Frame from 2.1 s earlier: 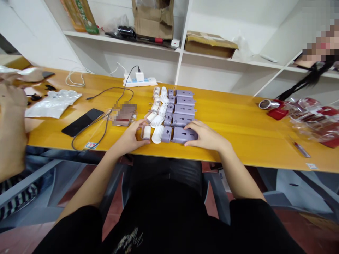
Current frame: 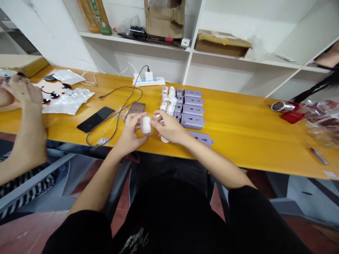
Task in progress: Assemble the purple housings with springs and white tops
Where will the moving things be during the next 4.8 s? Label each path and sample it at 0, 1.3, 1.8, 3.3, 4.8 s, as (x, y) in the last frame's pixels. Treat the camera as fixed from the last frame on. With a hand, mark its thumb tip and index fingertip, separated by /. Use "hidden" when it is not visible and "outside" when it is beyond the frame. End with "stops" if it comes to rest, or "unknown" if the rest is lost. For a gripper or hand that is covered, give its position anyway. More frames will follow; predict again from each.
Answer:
purple housing body: (200, 140) (200, 140) (200, 140) (186, 139) (187, 142)
white top piece: (147, 125) (179, 128) (173, 128) (170, 137) (171, 138)
clear plastic cap: (143, 125) (155, 132) hidden hidden hidden
left hand: (150, 135)/(148, 114) (157, 143)/(152, 119) (178, 140)/(174, 119) (175, 140)/(171, 129) (177, 138)/(171, 130)
right hand: (147, 122)/(149, 118) (171, 123)/(175, 120) (180, 129)/(185, 121) (182, 151)/(177, 127) (182, 153)/(176, 129)

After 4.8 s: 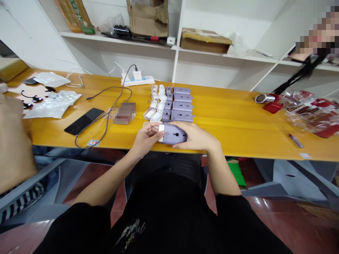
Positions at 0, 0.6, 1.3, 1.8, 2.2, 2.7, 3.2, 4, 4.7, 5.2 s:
purple housing body: (175, 135) (184, 132) (187, 131) (177, 135) (176, 138) (175, 139) (173, 139) (142, 134) (134, 135) (134, 134)
white top piece: (161, 133) (168, 130) (173, 128) (162, 134) (161, 136) (159, 137) (159, 137) (125, 131) (118, 135) (119, 132)
clear plastic cap: hidden hidden (145, 130) (155, 133) (159, 136) (158, 137) (157, 137) (123, 131) (116, 135) (117, 132)
purple end cap: (166, 131) (166, 131) (166, 131) hidden hidden hidden hidden (166, 132) (173, 133) (176, 134)
left hand: (167, 133)/(161, 126) (159, 129)/(153, 120) (148, 139)/(144, 125) (161, 144)/(159, 125) (164, 147)/(166, 126) (171, 153)/(163, 125) (172, 151)/(164, 125) (138, 143)/(131, 123) (131, 144)/(128, 131) (158, 150)/(159, 132)
right hand: (173, 147)/(166, 125) (180, 145)/(174, 121) (184, 143)/(179, 121) (174, 149)/(166, 125) (173, 150)/(165, 126) (171, 152)/(163, 126) (171, 152)/(163, 126) (165, 141)/(160, 130) (174, 141)/(169, 132) (175, 144)/(173, 128)

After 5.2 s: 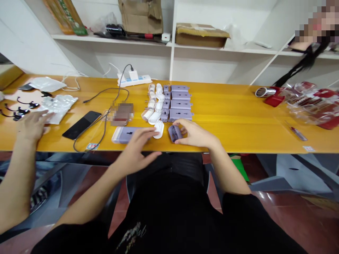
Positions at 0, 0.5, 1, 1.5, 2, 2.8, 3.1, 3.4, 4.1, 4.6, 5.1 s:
purple end cap: (175, 133) (176, 140) (174, 140) (172, 138) (174, 135) (172, 136) (170, 137) (169, 136) stops
metal coil spring: hidden hidden hidden (187, 117) (192, 127) (189, 130) (187, 130) (187, 132) (184, 127) (182, 125) (183, 124)
left hand: (157, 150)/(157, 132) (175, 146)/(177, 134) (176, 146)/(176, 135) (177, 146)/(171, 124) (177, 144)/(174, 122) (176, 145)/(175, 127) (173, 146)/(174, 125) (172, 145)/(174, 125) (171, 140)/(172, 124) stops
right hand: (175, 143)/(171, 127) (172, 131)/(172, 119) (167, 122)/(164, 121) (179, 130)/(181, 124) (179, 135)/(181, 130) (177, 136)/(176, 130) (176, 136)/(175, 128) (174, 138)/(173, 132) (171, 135)/(172, 129) (170, 133)/(171, 128) (170, 131)/(172, 128)

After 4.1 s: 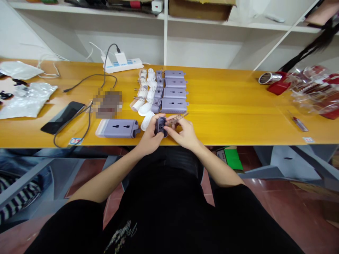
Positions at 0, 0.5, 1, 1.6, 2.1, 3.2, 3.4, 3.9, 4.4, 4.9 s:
metal coil spring: (177, 119) (175, 117) (176, 116) (175, 114) (173, 113) (173, 111) stops
right hand: (163, 127)/(164, 121) (162, 125)/(164, 120) (161, 124)/(164, 120) (161, 123)/(163, 115) (162, 122)/(161, 113) (162, 122)/(161, 113) (161, 122)/(161, 113) (162, 121)/(161, 112) stops

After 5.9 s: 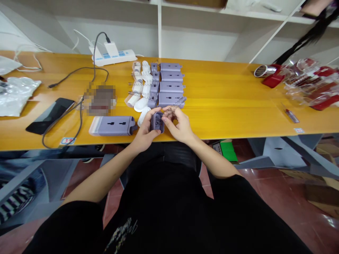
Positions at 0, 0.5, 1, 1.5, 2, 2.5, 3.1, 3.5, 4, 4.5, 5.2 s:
metal coil spring: (174, 109) (170, 112) (167, 118) (168, 114) (168, 114) (169, 113) (170, 112) (171, 111) (172, 116) (173, 117) (175, 118)
left hand: (162, 130)/(160, 109) (161, 133)/(159, 109) (161, 132)/(159, 108) (161, 131)/(159, 108) (161, 132)/(158, 107) (161, 132)/(158, 106) (161, 132)/(157, 107) (163, 132)/(158, 107) (165, 135)/(159, 108) (166, 137)/(159, 108) (167, 140)/(159, 108)
right hand: (161, 117)/(160, 111) (159, 122)/(158, 115) (159, 124)/(155, 116) (159, 123)/(156, 115) (160, 122)/(156, 114) (160, 122)/(157, 114) (161, 121)/(158, 116) (162, 119)/(160, 117) (161, 123)/(161, 122) stops

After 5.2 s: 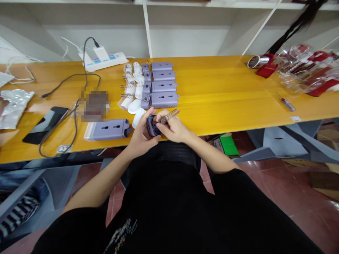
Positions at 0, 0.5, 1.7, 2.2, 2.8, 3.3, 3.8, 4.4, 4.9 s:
metal coil spring: (168, 116) (167, 118) (167, 121) (167, 119) (166, 120) (166, 126) (169, 116) (169, 112) (168, 114)
left hand: (162, 140)/(152, 108) (163, 139)/(152, 108) (164, 139)/(153, 110) (164, 139)/(154, 111) (165, 140)/(155, 111) (163, 138)/(152, 111) (159, 139)/(152, 110) (155, 135)/(154, 112) (156, 137)/(154, 111)
right hand: (155, 125)/(155, 123) (155, 126)/(155, 123) (155, 127)/(155, 125) (156, 126)/(156, 125) (155, 127)/(156, 126) (155, 129)/(153, 126) (154, 124)/(154, 120) (156, 121)/(155, 115) (156, 124)/(153, 117)

